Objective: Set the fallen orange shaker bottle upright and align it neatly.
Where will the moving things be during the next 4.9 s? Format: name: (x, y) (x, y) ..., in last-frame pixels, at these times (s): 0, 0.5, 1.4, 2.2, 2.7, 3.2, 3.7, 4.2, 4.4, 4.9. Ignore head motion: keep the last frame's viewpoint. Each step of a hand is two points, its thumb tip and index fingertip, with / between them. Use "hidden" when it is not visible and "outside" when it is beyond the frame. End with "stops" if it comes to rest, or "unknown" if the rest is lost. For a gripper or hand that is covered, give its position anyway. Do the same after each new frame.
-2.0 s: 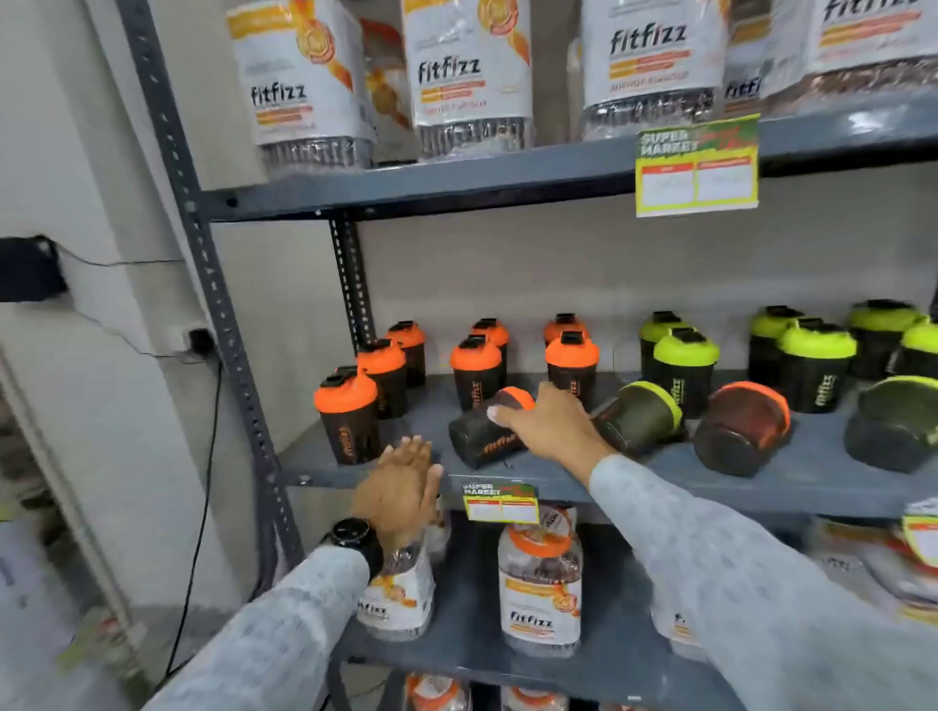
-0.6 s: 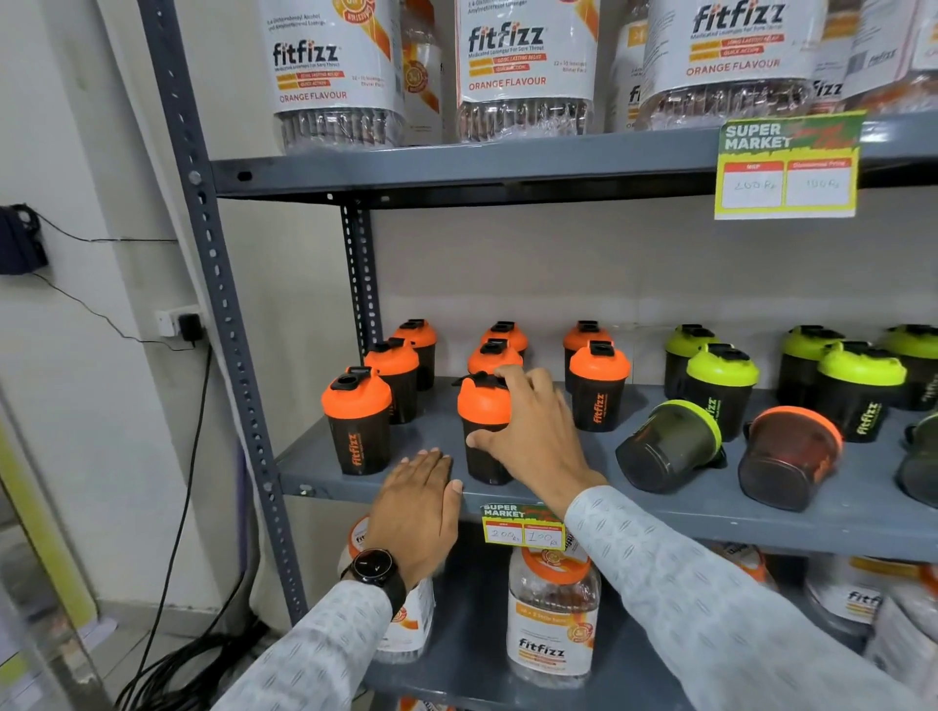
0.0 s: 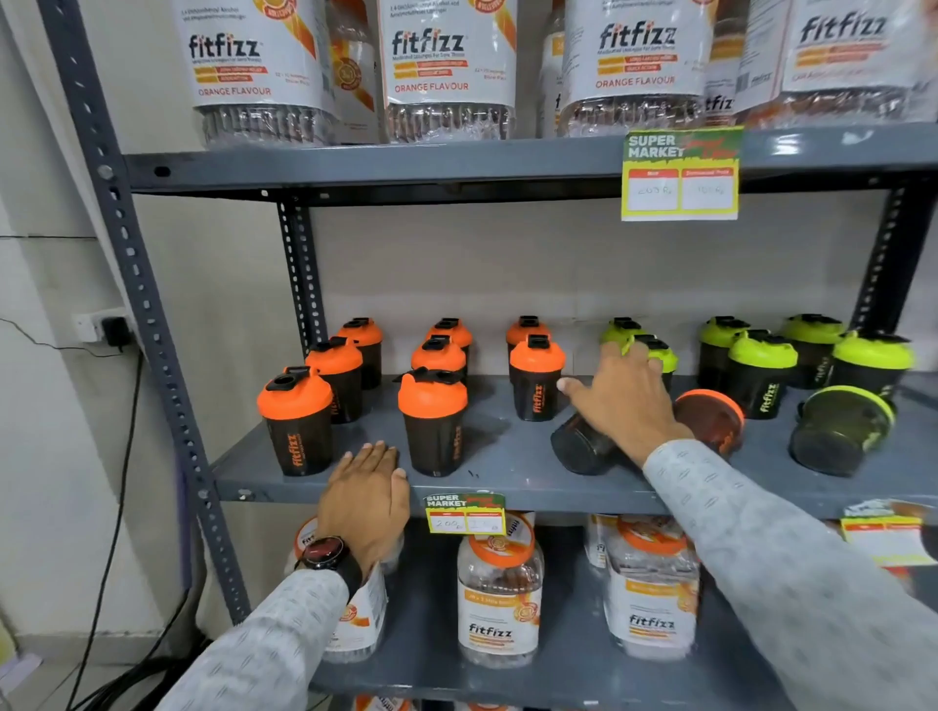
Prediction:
black shaker bottle with green lid: (592, 437) (593, 437) (573, 393) (780, 386) (771, 437) stops
black shaker bottle with orange lid: (709, 421) (709, 421) (709, 421) (709, 421) (709, 421) (709, 421) (700, 424) (665, 425) (659, 433) (592, 384)
left hand: (396, 470)/(387, 456) (512, 485)/(510, 451) (532, 476)/(511, 452) stops
right hand: (563, 382)/(610, 359) (569, 401)/(615, 398) (550, 401)/(580, 350) (750, 392)/(804, 342) (751, 458)/(797, 407) (775, 448)/(818, 405) (644, 432)/(682, 421) (640, 415)/(684, 405) (644, 417)/(695, 409) (570, 405)/(614, 381)

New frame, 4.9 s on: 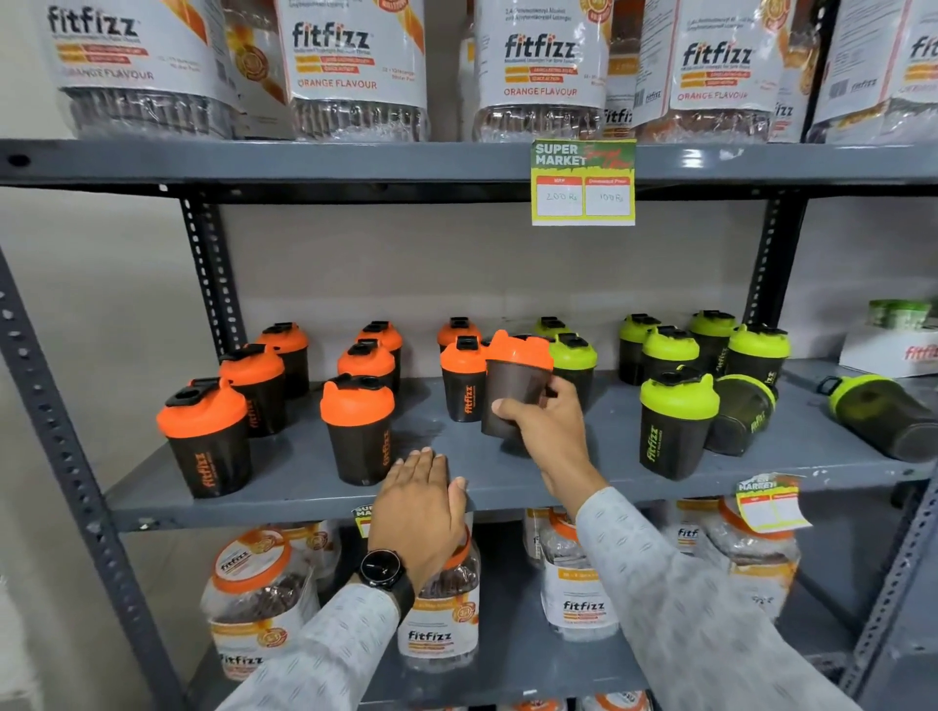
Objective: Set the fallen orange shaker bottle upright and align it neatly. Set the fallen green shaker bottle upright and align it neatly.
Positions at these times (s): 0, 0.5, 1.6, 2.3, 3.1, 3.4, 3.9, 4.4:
black shaker bottle with orange lid: (514, 383) (484, 412) stops
black shaker bottle with green lid: (884, 415) (884, 415) (884, 415) (884, 415) (884, 415) (884, 415) (881, 415) (855, 411)
left hand: (457, 479)/(438, 461) (458, 477)/(439, 457) (621, 453)/(585, 433) (624, 459)/(586, 444) (627, 458)/(587, 444) (626, 456)/(591, 440) (636, 456)/(597, 439) (633, 455)/(599, 441)
right hand: (492, 405)/(535, 379) (467, 445)/(516, 417) (759, 444)/(768, 417) (722, 384)/(737, 393) (733, 417)/(783, 365) (792, 399)/(833, 356) (861, 411)/(904, 386) (836, 415)/(883, 398)

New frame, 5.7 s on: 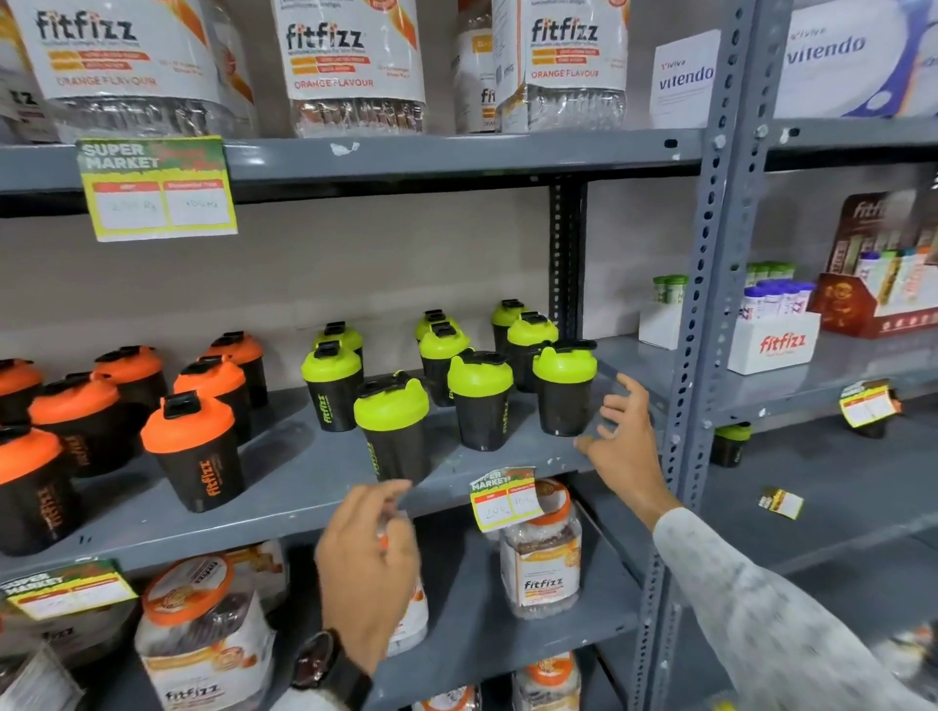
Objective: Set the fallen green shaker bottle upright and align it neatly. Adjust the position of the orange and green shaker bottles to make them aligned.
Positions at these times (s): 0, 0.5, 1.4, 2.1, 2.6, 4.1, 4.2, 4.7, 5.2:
black shaker bottle with green lid: (394, 428) (394, 428) (394, 428) (394, 428) (394, 428) (397, 427) (381, 429) (339, 430) (332, 427)
left hand: (392, 517)/(409, 486) (532, 419)/(461, 391) (515, 422)/(460, 392) (495, 430)/(453, 394) (503, 428)/(458, 393) (213, 482)/(104, 463) (218, 480)/(112, 457) (225, 479)/(172, 439) (241, 471)/(154, 448)
right hand: (573, 445)/(616, 380) (563, 429)/(592, 362) (552, 426)/(590, 378) (554, 426)/(585, 386) (550, 426)/(589, 385) (370, 472)/(430, 420) (360, 476)/(412, 422) (346, 476)/(348, 425) (294, 467)/(367, 420)

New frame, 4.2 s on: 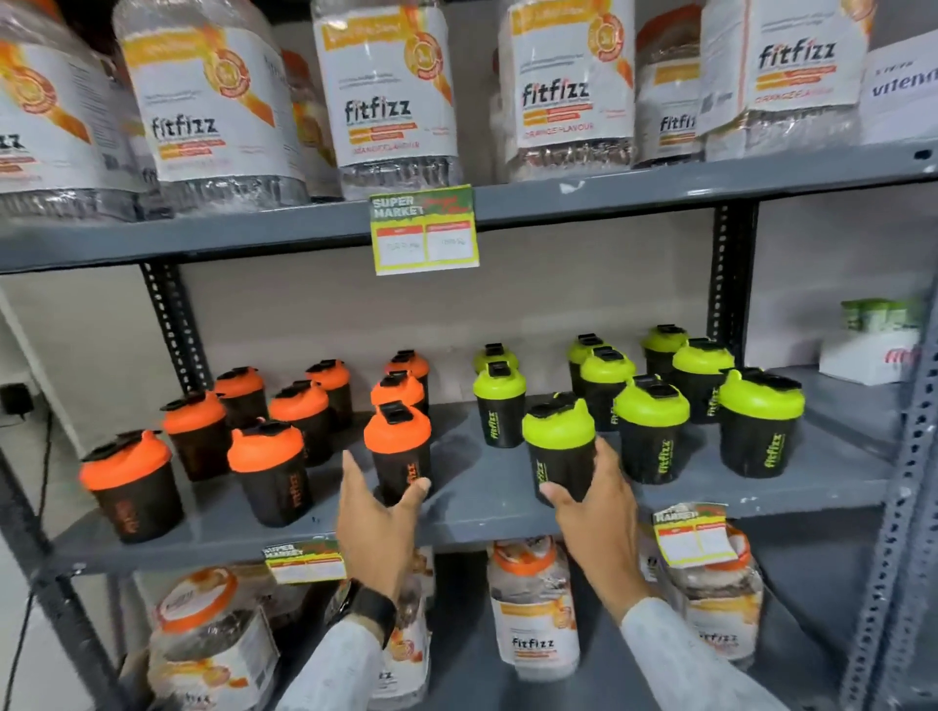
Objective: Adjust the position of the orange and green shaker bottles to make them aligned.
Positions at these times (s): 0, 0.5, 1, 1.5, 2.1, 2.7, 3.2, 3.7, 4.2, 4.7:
black shaker bottle with green lid: (560, 449) (518, 446) (515, 442) (503, 441) (505, 444) (508, 444) stops
left hand: (425, 481)/(344, 452) (426, 481)/(383, 441) (438, 475)/(373, 447) (421, 480)/(355, 446) (421, 484)/(360, 451) (413, 485)/(353, 454) (412, 486)/(348, 456) (227, 534)/(215, 498) (230, 515)/(236, 502) (223, 516)/(238, 500)
right hand: (543, 492)/(591, 444) (527, 491)/(528, 441) (483, 477)/(550, 438) (478, 479)/(535, 435) (482, 486)/(541, 441) (482, 485)/(539, 442) (481, 485)/(542, 443) (449, 510)/(489, 480) (254, 514)/(311, 449) (221, 509)/(275, 472)

